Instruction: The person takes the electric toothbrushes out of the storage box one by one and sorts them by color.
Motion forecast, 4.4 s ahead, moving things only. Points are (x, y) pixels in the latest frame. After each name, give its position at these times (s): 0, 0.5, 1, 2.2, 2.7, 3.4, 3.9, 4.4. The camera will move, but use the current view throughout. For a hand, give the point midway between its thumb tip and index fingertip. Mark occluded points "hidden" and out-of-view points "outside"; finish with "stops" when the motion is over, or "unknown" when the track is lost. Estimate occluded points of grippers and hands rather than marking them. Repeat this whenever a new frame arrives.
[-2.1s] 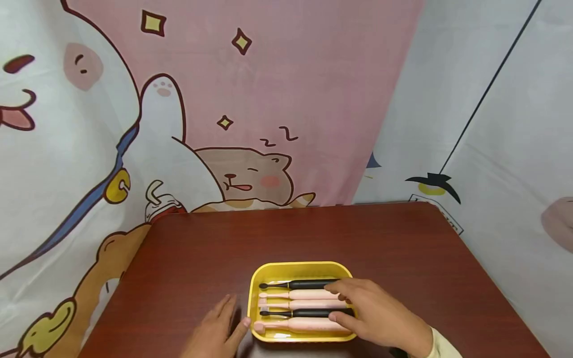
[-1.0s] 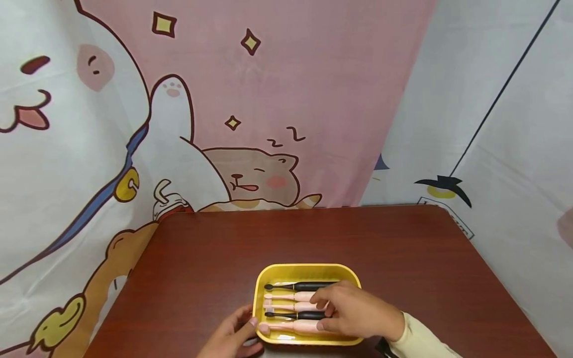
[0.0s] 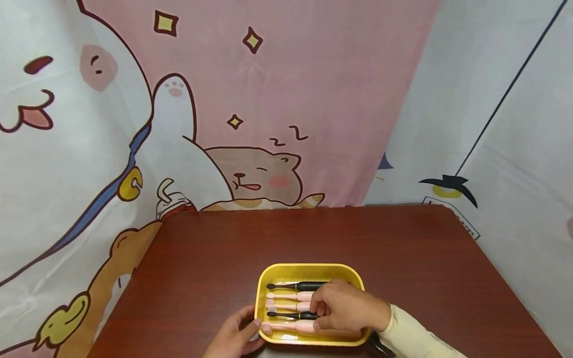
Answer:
pink electric toothbrush: (307, 306) (309, 306) (309, 305) (316, 317) (308, 283) (286, 224) (293, 200) (280, 195)
right hand: (320, 323) (322, 331) (323, 336) (323, 324) (311, 283) (289, 224) (298, 201) (285, 196)

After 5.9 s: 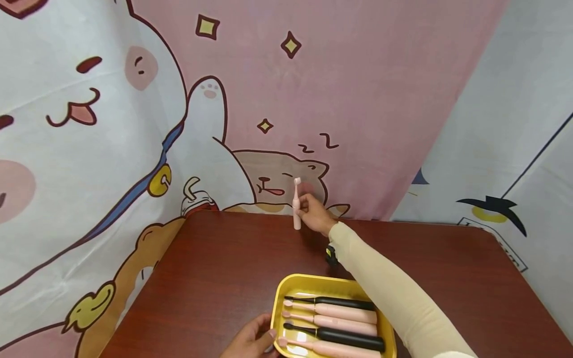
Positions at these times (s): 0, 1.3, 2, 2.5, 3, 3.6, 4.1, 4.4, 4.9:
pink electric toothbrush: (329, 349) (329, 349) (329, 349) (329, 349) (329, 349) (329, 351) (330, 351) (334, 355) (338, 357)
right hand: (303, 207) (323, 317) (336, 333) (332, 335) (326, 340) (324, 347) (330, 345) (329, 355) outside

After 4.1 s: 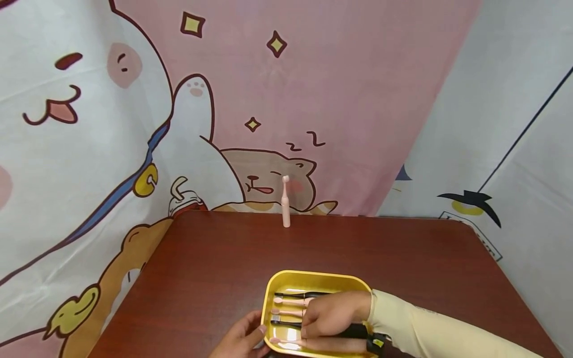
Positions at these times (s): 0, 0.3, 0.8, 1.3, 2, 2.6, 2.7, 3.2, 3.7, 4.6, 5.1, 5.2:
pink electric toothbrush: (319, 344) (323, 348) (327, 350) (328, 339) (318, 275) (306, 220) (304, 217) (302, 207) (297, 204) stops
right hand: (318, 339) (318, 348) (328, 356) (326, 342) (315, 263) (309, 213) (308, 210) (306, 200) (302, 197) stops

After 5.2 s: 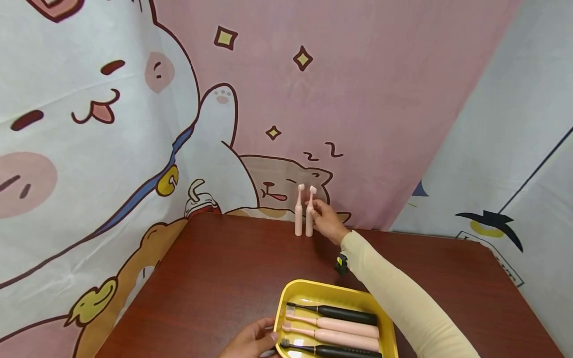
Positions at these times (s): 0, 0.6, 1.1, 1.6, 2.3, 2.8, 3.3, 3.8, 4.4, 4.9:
black electric toothbrush: (331, 351) (331, 351) (331, 351) (331, 351) (333, 352) (333, 356) outside outside (337, 332) (345, 269)
right hand: (314, 207) (340, 217) (332, 300) (343, 350) (340, 347) (333, 356) outside outside (341, 332) (349, 268)

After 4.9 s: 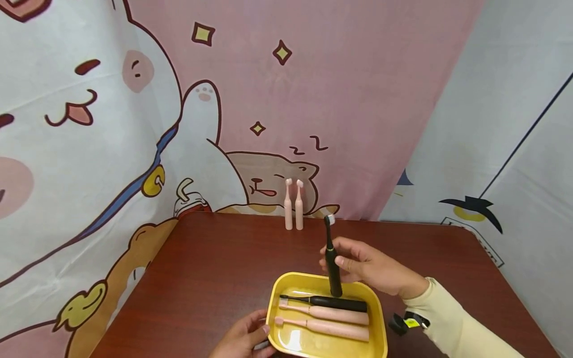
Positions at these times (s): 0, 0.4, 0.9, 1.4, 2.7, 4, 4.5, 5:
black electric toothbrush: (332, 261) (340, 232) (341, 227) (343, 228) (343, 227) (335, 225) stops
right hand: (336, 259) (345, 229) (347, 223) (348, 225) (354, 226) (322, 284) (318, 307) (316, 326)

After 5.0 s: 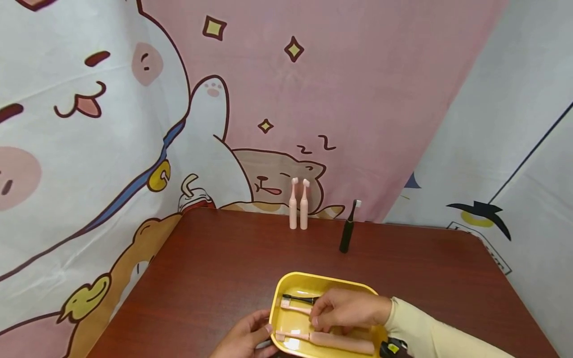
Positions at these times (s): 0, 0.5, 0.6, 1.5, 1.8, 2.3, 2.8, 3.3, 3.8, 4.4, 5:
pink electric toothbrush: (326, 340) (327, 348) (327, 348) (334, 349) (338, 345) (336, 316) (335, 276) (321, 236) (317, 218) (315, 207) (316, 207)
right hand: (320, 328) (319, 342) (319, 343) (330, 354) (330, 346) (332, 307) (334, 265) (323, 226) (320, 207) (321, 195) (322, 197)

